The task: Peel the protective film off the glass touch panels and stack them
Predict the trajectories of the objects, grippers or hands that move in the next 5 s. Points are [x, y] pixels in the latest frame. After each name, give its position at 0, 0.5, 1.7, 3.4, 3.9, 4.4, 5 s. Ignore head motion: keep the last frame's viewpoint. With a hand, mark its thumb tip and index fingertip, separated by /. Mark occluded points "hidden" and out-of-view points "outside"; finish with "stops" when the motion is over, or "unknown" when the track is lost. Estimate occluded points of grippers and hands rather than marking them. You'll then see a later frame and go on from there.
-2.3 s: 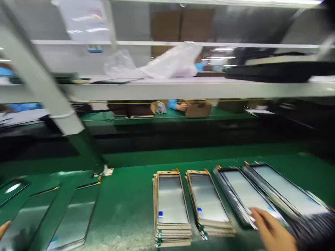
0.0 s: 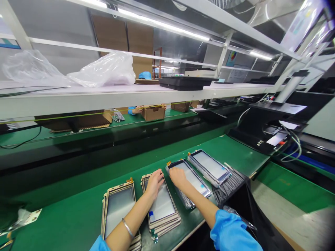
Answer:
black-bordered glass touch panel: [189, 180] [159, 193] [136, 205] hidden hidden [129, 226] outside
clear protective film: hidden hidden [127, 209] [136, 237] [279, 218] hidden hidden
left hand: [160, 170]/[161, 169] [140, 196]/[146, 182] [118, 238]/[121, 205] unknown
right hand: [169, 171]/[171, 173] [168, 167]/[169, 176] [122, 217]/[122, 224] [172, 219]/[171, 229] [279, 221]/[273, 220] [213, 202]/[217, 202] [132, 211]/[139, 227]

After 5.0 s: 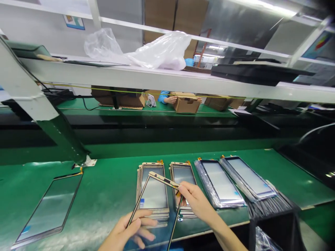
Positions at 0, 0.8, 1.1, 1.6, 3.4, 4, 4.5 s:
black-bordered glass touch panel: [154, 216] [146, 234] [145, 233] [131, 222] [145, 180] [140, 188] [152, 210]
tan adhesive backing strip: hidden [171, 208] [172, 207] [194, 180] hidden hidden hidden
tan adhesive backing strip: hidden hidden hidden hidden hidden [144, 221] [139, 153]
left hand: [141, 217]/[151, 213] [134, 236]/[145, 235] [137, 233]/[145, 234] [125, 214]/[133, 214] [140, 187]/[137, 171] [128, 190]/[129, 173] [127, 203]/[148, 191]
right hand: [178, 185]/[179, 200] [163, 194]/[165, 201] [167, 192]/[165, 198] [205, 178]/[208, 185] [216, 217]/[209, 214] [169, 206]/[167, 214] [153, 136]/[155, 140]

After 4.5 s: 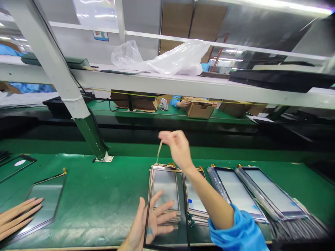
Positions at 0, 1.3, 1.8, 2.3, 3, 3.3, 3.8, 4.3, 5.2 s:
black-bordered glass touch panel: [166, 207] [131, 170] [22, 201] hidden hidden hidden hidden hidden hidden
black-bordered glass touch panel: [237, 191] [237, 191] [237, 191] [237, 191] [241, 187] [244, 186] [251, 189] [248, 187] [209, 179]
left hand: [144, 196]/[162, 189] [126, 174]/[122, 164] [7, 194]/[13, 192] [137, 170]/[140, 169] [215, 186]/[214, 180] [225, 174]/[222, 172] [218, 167]/[216, 166] [224, 174]/[222, 170] [190, 174]/[188, 166]

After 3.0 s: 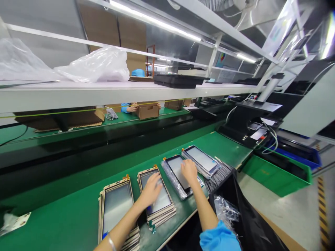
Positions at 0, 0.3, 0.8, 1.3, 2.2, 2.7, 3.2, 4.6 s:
black-bordered glass touch panel: [181, 172] [181, 171] [185, 172] [183, 171] [138, 190] [102, 213] [98, 215] [106, 235]
clear protective film: hidden hidden hidden hidden hidden [114, 205] [110, 208] [164, 148]
left hand: [163, 184]/[163, 177] [171, 166]/[170, 165] [165, 162]/[165, 162] [171, 166]/[170, 163] [129, 189]/[133, 178] [101, 207]/[120, 195] [96, 208]/[107, 194] [101, 241]/[108, 228]
right hand: [182, 165]/[181, 164] [182, 165]/[182, 163] [170, 170]/[170, 168] [167, 168]/[170, 168] [153, 177]/[151, 174] outside outside [177, 137]/[178, 140]

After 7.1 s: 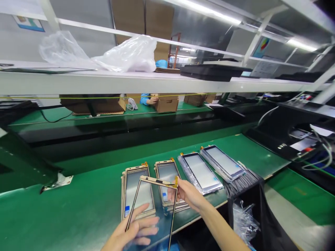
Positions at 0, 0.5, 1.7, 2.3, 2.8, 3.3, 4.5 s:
black-bordered glass touch panel: [151, 218] [132, 229] [115, 236] [130, 241] [125, 223] [134, 192] [124, 206]
tan adhesive backing strip: [158, 182] [148, 190] [140, 188] [154, 211] hidden hidden hidden
left hand: [137, 217]/[146, 204] [122, 227]/[135, 214] [112, 220]/[123, 211] [122, 241]/[134, 232] [122, 210]/[129, 202] [121, 193]/[125, 180] [112, 211]/[114, 192]
right hand: [176, 178]/[171, 194] [158, 191]/[160, 200] [195, 177]/[196, 178] [147, 193]/[149, 199] unknown

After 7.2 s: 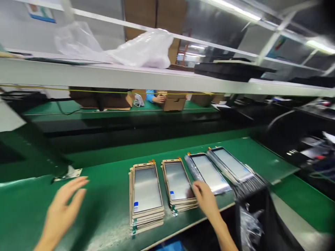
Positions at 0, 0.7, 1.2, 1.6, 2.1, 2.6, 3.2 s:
black-bordered glass touch panel: [209, 172] [209, 170] [215, 170] stops
left hand: [87, 186]/[89, 180] [200, 168]/[199, 167] [199, 164]/[199, 164] [198, 164]/[198, 165] [198, 163]/[197, 164] [199, 162]/[196, 162] [206, 155]/[204, 154]
right hand: [197, 185]/[193, 187] [217, 166]/[216, 165] [200, 170]/[200, 170] [200, 170]/[199, 169] [200, 171]/[200, 168] [199, 171]/[199, 169] [209, 160]/[207, 164]

